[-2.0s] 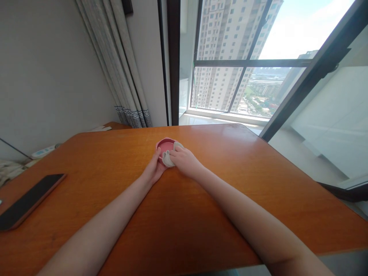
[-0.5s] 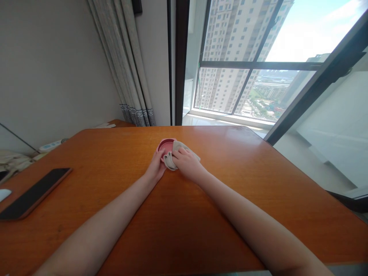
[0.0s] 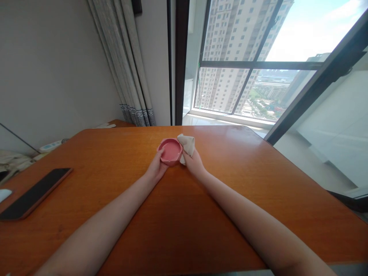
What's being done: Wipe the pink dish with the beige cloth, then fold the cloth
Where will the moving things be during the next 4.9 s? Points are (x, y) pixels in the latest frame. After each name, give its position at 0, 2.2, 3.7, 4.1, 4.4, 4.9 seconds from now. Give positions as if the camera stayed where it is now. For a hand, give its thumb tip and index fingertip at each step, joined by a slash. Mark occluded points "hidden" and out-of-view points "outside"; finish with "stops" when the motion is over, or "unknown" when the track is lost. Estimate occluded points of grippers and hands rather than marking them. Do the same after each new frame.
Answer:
beige cloth: (186, 147) (189, 153) (189, 151) (188, 145) (187, 152) (188, 155)
right hand: (185, 148)/(183, 140) (183, 152)/(187, 145) (186, 149)/(183, 145) (186, 148)/(182, 144) (183, 149)/(183, 144) (186, 147)/(181, 147)

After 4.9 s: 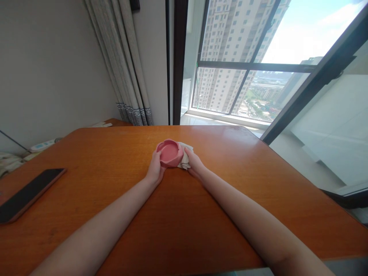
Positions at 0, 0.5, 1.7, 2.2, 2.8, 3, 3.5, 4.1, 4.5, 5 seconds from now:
pink dish: (170, 153) (171, 157) (163, 152) (165, 154) (162, 151) (166, 153) (209, 141) (232, 144) (232, 146) (234, 146)
beige cloth: (186, 156) (185, 153) (177, 161) (181, 159) (172, 173) (175, 172) (175, 172) (170, 165) (170, 165) (163, 162)
left hand: (162, 150)/(163, 145) (161, 149)/(163, 148) (156, 149)/(157, 145) (157, 148)/(158, 146) (150, 149)/(151, 143) (156, 149)/(158, 145) (184, 171)/(186, 161) (186, 177)/(191, 171) (185, 179)/(191, 172) (178, 161)/(179, 161)
right hand: (184, 147)/(178, 147) (181, 148)/(177, 148) (176, 151)/(173, 148) (179, 150)/(176, 148) (174, 154)/(170, 158) (183, 147)/(182, 140) (217, 139)/(215, 135) (244, 144)/(240, 142) (245, 144)/(242, 142) (180, 155)/(176, 146)

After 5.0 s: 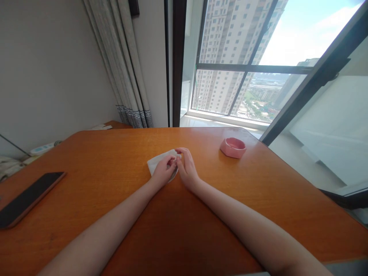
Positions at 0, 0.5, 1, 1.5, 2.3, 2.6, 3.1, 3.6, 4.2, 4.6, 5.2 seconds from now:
beige cloth: (163, 165) (163, 167) (171, 154) (184, 154) (173, 163) (174, 164) (173, 163) (166, 155) (162, 161) (164, 160) (217, 167)
left hand: (178, 163)/(179, 163) (166, 155)/(166, 155) (152, 153)/(149, 152) (172, 161)/(176, 159) (155, 156)/(154, 155) (151, 154)/(150, 154) (155, 153)/(150, 144) unknown
right hand: (180, 158)/(176, 148) (172, 166)/(169, 167) (188, 161)/(184, 157) (184, 159)/(185, 151) (188, 156)/(195, 149) (188, 155)/(193, 149) (189, 154)/(195, 148) (186, 157)/(185, 153) (172, 168)/(172, 165) (168, 171)/(166, 165) (217, 176)/(219, 176)

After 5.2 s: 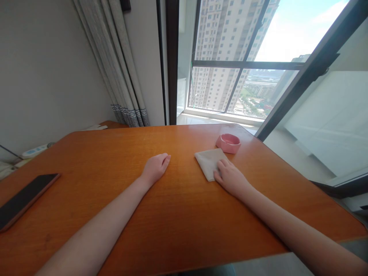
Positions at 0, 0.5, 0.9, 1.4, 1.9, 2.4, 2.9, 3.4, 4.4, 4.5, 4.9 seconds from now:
pink dish: (229, 143) (229, 143) (229, 143) (229, 143) (229, 143) (229, 143) (229, 143) (216, 141) (107, 149) stops
beige cloth: (212, 163) (250, 173) (258, 174) stops
left hand: (170, 158)/(166, 165) (171, 162)/(167, 168) (170, 171)/(175, 170) (170, 172)/(175, 169) (170, 172)/(176, 169) (170, 172)/(175, 170) (170, 162)/(171, 164) (172, 164)/(173, 163) (121, 153)/(115, 150) stops
right hand: (212, 172)/(215, 171) (244, 170)/(243, 164) (169, 168)/(162, 159) (170, 168)/(163, 162) (170, 169)/(162, 162) (170, 169)/(162, 162) (217, 150)/(221, 140) (211, 148)/(215, 148) (199, 153)/(196, 148) (199, 153)/(196, 148) (216, 149)/(213, 149)

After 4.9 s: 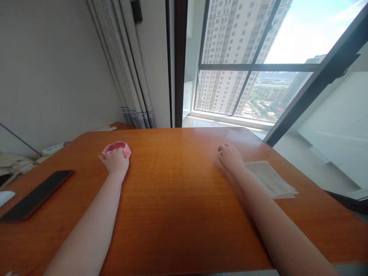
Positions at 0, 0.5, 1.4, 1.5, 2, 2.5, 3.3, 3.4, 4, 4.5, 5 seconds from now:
pink dish: (117, 152) (117, 152) (117, 152) (117, 152) (117, 152) (117, 152) (117, 152) (117, 152) (117, 152) (117, 151) (151, 146)
beige cloth: (269, 180) (237, 177) (100, 184) (101, 182) (99, 185) stops
left hand: (129, 154)/(123, 151) (160, 155)/(163, 152) (100, 197)/(105, 193) (97, 191)/(104, 188) (178, 159)/(178, 156) (180, 159)/(182, 159) (182, 160)/(183, 161) (182, 160)/(183, 161) (180, 161)/(183, 159) (132, 153)/(123, 148) (156, 156)/(154, 152)
right hand: (221, 152)/(219, 152) (226, 158)/(228, 158) (195, 161)/(191, 162) (195, 161)/(191, 162) (191, 157)/(188, 156) (185, 162)/(181, 160) (185, 162)/(181, 160) (185, 162)/(181, 160) (188, 159)/(184, 159) (189, 159)/(184, 159) (189, 155)/(186, 151)

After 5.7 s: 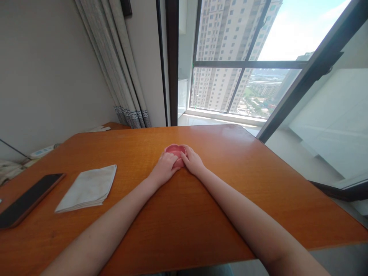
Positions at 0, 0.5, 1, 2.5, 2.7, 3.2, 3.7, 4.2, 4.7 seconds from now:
pink dish: (175, 156) (175, 156) (175, 156) (164, 153) (168, 152) (167, 154) stops
beige cloth: (89, 189) (89, 189) hidden (173, 160) (179, 157) (178, 161) (174, 161) (173, 163) (171, 163)
left hand: (181, 168)/(180, 162) (84, 177)/(84, 174) unknown

